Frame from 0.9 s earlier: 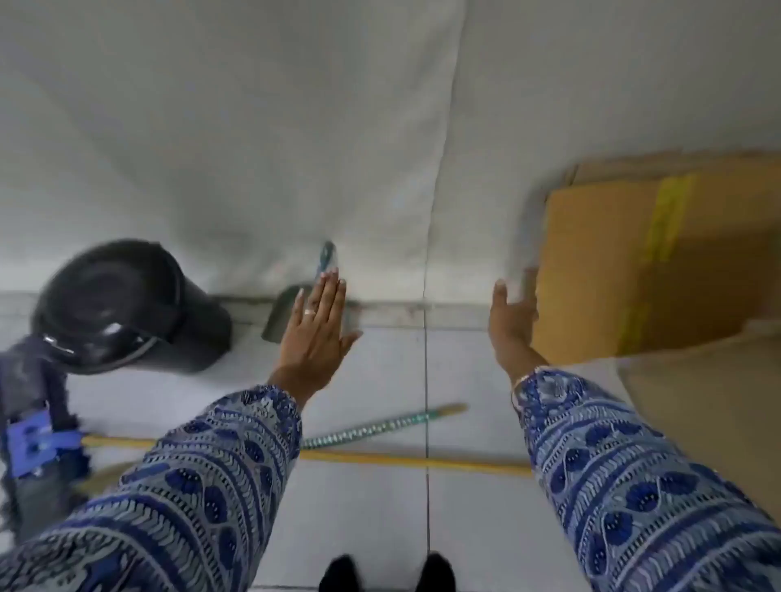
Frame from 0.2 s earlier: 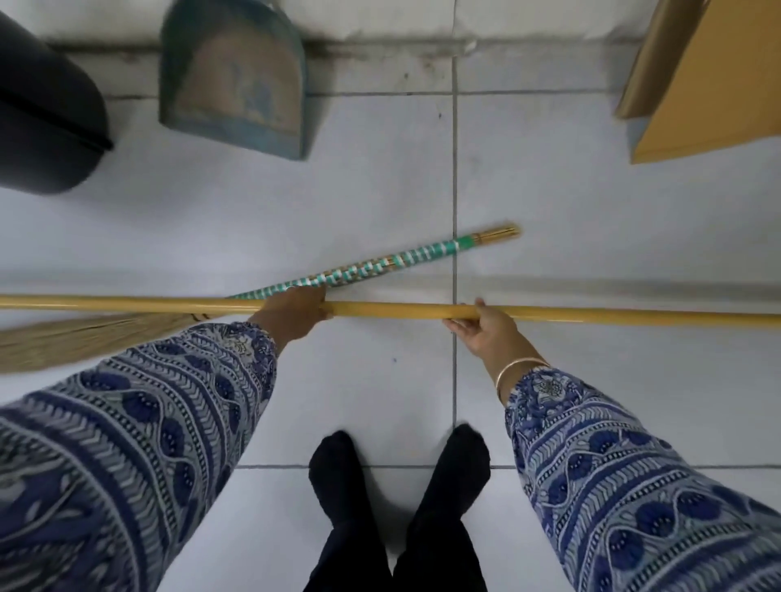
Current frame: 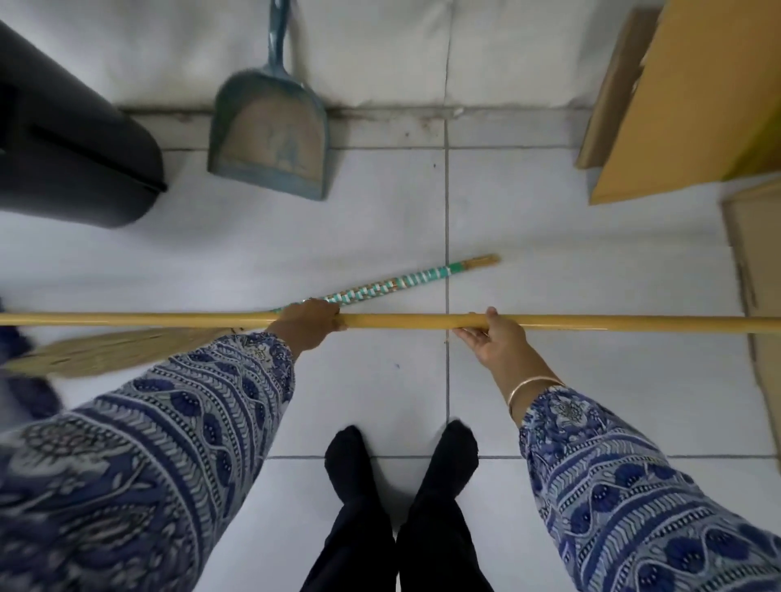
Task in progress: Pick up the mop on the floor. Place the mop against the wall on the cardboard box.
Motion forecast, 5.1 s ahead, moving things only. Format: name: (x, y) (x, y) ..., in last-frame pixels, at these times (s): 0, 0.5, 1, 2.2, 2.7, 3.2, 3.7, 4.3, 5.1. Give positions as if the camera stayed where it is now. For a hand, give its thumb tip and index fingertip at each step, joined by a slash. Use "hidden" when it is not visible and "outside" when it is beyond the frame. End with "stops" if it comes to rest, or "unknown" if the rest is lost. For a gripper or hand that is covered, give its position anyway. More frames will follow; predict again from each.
blue flat mop with yellow handle: (360, 321) hidden hidden hidden hidden hidden hidden hidden outside
left hand: (344, 319)/(330, 321) (767, 317)/(607, 372) unknown

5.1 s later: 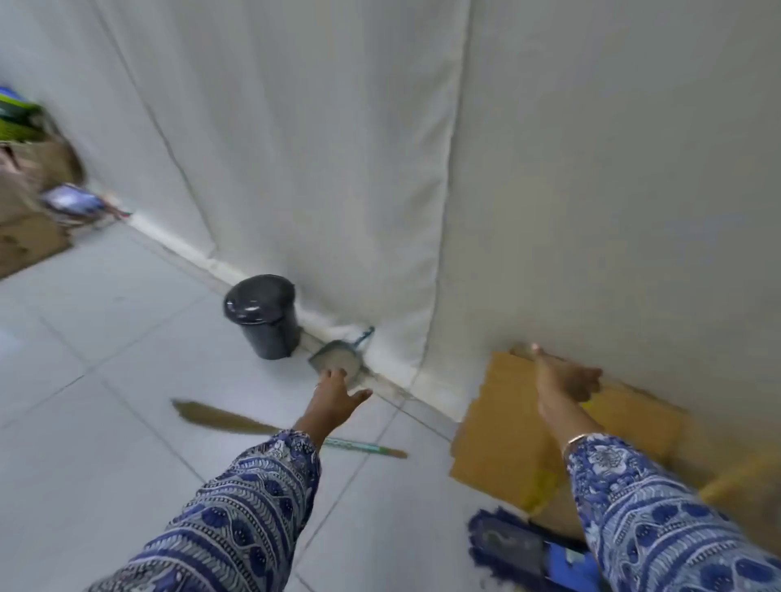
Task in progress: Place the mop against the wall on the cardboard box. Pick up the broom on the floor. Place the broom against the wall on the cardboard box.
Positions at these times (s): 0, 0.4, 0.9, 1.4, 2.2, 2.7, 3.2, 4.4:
grass broom with green striped handle: (293, 436) (293, 436) (293, 436) (286, 442) (345, 370) (584, 484) outside outside
left hand: (369, 393)/(342, 375) (243, 361)/(236, 358) (247, 396)/(247, 393) (271, 436)/(277, 429) (336, 382)/(336, 375) (565, 502)/(568, 490) outside outside
right hand: (533, 345)/(594, 373) (362, 333)/(393, 344) (328, 394)/(336, 407) (333, 439)/(332, 440) (394, 320)/(405, 320) (703, 416)/(728, 413) outside outside

